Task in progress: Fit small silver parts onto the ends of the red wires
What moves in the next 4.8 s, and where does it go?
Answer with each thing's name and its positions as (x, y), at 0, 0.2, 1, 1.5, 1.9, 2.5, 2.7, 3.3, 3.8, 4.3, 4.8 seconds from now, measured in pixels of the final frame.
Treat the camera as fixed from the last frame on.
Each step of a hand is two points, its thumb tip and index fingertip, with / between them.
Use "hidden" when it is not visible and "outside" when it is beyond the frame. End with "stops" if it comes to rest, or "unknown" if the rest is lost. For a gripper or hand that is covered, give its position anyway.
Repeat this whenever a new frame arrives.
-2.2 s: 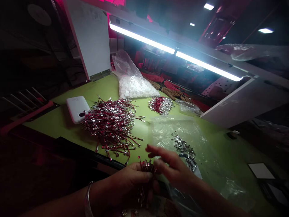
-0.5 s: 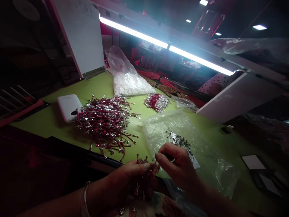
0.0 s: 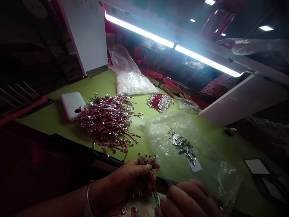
bundle of red wires with metal ends: (144, 172) (144, 171) (147, 175) (145, 161) (150, 152) (150, 154) (151, 154) (153, 161) (149, 153) (148, 154) (150, 157)
small silver fuse: hidden hidden hidden hidden hidden (167, 151) (164, 155) (164, 163) (164, 154) (165, 156) hidden
left hand: (154, 166)/(158, 168) (154, 166)/(157, 165) (159, 184)/(162, 188) (159, 162)/(154, 165) (164, 153)/(159, 156) (164, 155)/(159, 158) (164, 156)/(158, 159) (167, 166)/(159, 170) (162, 153)/(156, 157) (162, 155)/(156, 159) (164, 158)/(159, 166)

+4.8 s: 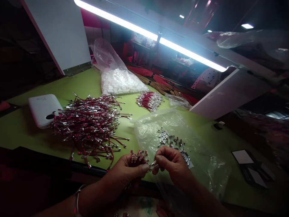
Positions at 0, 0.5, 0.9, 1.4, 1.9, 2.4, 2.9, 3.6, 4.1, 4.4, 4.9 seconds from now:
bundle of red wires with metal ends: (137, 164) (138, 167) (134, 160) (134, 163) (136, 167) (133, 159) (133, 158) (135, 169) (136, 167) (134, 161) (134, 160)
small silver fuse: (154, 163) (151, 171) (151, 159) hidden hidden hidden hidden hidden hidden hidden hidden
small silver fuse: hidden hidden hidden (154, 155) (148, 168) (149, 157) hidden hidden hidden hidden hidden
small silver fuse: hidden hidden hidden hidden hidden hidden (164, 140) (147, 163) (149, 166) hidden hidden
left hand: (152, 164)/(147, 172) (153, 171)/(148, 175) (146, 158)/(141, 164) (149, 164)/(144, 167) (150, 171)/(145, 178) (147, 157)/(143, 160) (144, 155)/(141, 166) (149, 167)/(144, 181) (149, 164)/(142, 173) (146, 160)/(143, 164) (142, 159)/(140, 162)
right hand: (155, 157)/(157, 162) (155, 169)/(155, 175) (167, 145)/(162, 146) (155, 151)/(156, 153) (149, 165)/(152, 169) (166, 141)/(166, 142) (166, 142)/(162, 141) (153, 161)/(153, 168) (154, 164)/(153, 167) (168, 142)/(164, 143) (169, 144)/(163, 146)

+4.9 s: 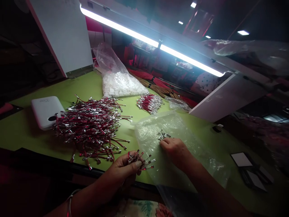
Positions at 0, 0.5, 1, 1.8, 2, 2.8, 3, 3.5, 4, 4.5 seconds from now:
bundle of red wires with metal ends: (135, 162) (136, 165) (134, 168) (135, 178) (135, 176) (134, 164) (136, 166) (135, 170) (134, 165) (104, 151)
small bunch of red wires with fitted silver parts: hidden hidden hidden hidden hidden hidden hidden hidden (149, 169) (151, 144)
small silver fuse: hidden (157, 151) (148, 163) (147, 175) (146, 175) hidden hidden hidden hidden hidden
small silver fuse: hidden hidden hidden hidden hidden (154, 151) (147, 160) (146, 168) hidden hidden
left hand: (143, 161)/(141, 164) (146, 165)/(140, 177) (148, 168)/(141, 179) (148, 178)/(135, 190) (148, 174)/(138, 185) (145, 165)/(141, 174) (147, 168)/(141, 178) (148, 173)/(142, 185) (146, 166)/(139, 176) (113, 138)/(118, 147)
right hand: (169, 147)/(163, 148) (157, 148)/(158, 152) (151, 161)/(154, 164) (149, 171)/(153, 177) (148, 173)/(151, 178) (155, 151)/(156, 153) (149, 158)/(150, 159) (146, 167)/(149, 170) (146, 173)/(147, 170) (158, 141)/(162, 143)

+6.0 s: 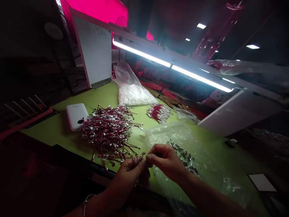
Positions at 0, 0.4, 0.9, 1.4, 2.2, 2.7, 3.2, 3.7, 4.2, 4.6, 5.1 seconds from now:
bundle of red wires with metal ends: (137, 165) (138, 172) (141, 165) (146, 168) (146, 174) (142, 166) (145, 173) (146, 181) (143, 168) (144, 169) (144, 173)
small silver fuse: hidden hidden hidden (165, 166) (159, 178) (160, 167) hidden hidden hidden hidden hidden
small silver fuse: hidden hidden hidden hidden hidden hidden (157, 168) (156, 178) (158, 168) hidden hidden
small silver fuse: hidden hidden hidden hidden hidden hidden hidden hidden hidden (169, 156) (157, 169)
left hand: (149, 158)/(148, 170) (150, 160)/(152, 162) (154, 161)/(155, 163) (161, 167)/(161, 176) (160, 176)/(151, 187) (155, 163)/(154, 173) (158, 171)/(157, 185) (160, 180)/(151, 193) (155, 167)/(148, 177) (157, 169)/(155, 180) (158, 173)/(154, 188)
right hand: (145, 158)/(149, 161) (159, 191)/(151, 190) (183, 156)/(179, 159) (168, 161)/(169, 164) (162, 176)/(162, 179) (175, 153)/(172, 152) (158, 163)/(161, 166) (156, 179)/(159, 183) (178, 153)/(173, 154) (168, 152)/(169, 157) (159, 166)/(162, 169)

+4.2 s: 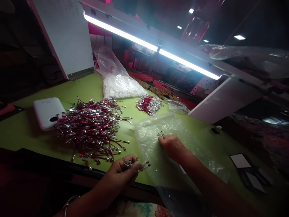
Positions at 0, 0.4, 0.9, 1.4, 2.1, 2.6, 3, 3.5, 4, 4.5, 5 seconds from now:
bundle of red wires with metal ends: (129, 165) (130, 165) (130, 170) (130, 174) (130, 166) (131, 164) (131, 166) (132, 167) (132, 169) (130, 164) (132, 164)
small silver fuse: hidden (157, 149) (144, 164) (143, 169) (144, 157) hidden hidden hidden hidden hidden hidden
small silver fuse: hidden hidden hidden hidden hidden hidden hidden (144, 160) (141, 168) (141, 168) hidden
left hand: (141, 162)/(135, 172) (144, 164)/(143, 175) (144, 168)/(142, 183) (145, 171)/(136, 187) (141, 165)/(142, 173) (141, 164)/(138, 172) (144, 166)/(141, 176) (146, 168)/(138, 185) (145, 172)/(135, 189) (143, 166)/(137, 173) (142, 165)/(137, 173)
right hand: (168, 144)/(162, 145) (157, 145)/(158, 150) (146, 160)/(149, 163) (146, 166)/(150, 170) (168, 140)/(165, 143) (168, 140)/(165, 143) (162, 143)/(161, 143) (144, 156)/(147, 159) (143, 165)/(145, 169) (144, 166)/(146, 172) (165, 139)/(162, 141)

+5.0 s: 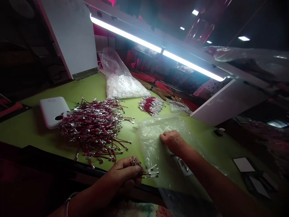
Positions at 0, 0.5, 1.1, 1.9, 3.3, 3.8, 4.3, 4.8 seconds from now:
bundle of red wires with metal ends: (135, 164) (136, 167) (137, 173) (136, 169) (134, 167) (135, 174) (135, 183) (131, 166)
small silver fuse: hidden (148, 159) (144, 172) hidden hidden hidden hidden hidden
small silver fuse: hidden hidden hidden (156, 152) (152, 169) hidden hidden hidden
small silver fuse: hidden hidden hidden hidden hidden (140, 166) (140, 178) hidden
left hand: (145, 165)/(140, 173) (148, 168)/(142, 181) (149, 175)/(143, 186) (146, 171)/(141, 182) (144, 167)/(139, 182) (145, 172)/(136, 192) (148, 181)/(134, 202) (142, 166)/(139, 184)
right hand: (167, 140)/(164, 142) (151, 152)/(152, 156) (147, 171)/(148, 176) (157, 147)/(158, 150) (165, 141)/(162, 144) (140, 164)/(143, 164) (141, 179)/(144, 181) (143, 179)/(138, 174)

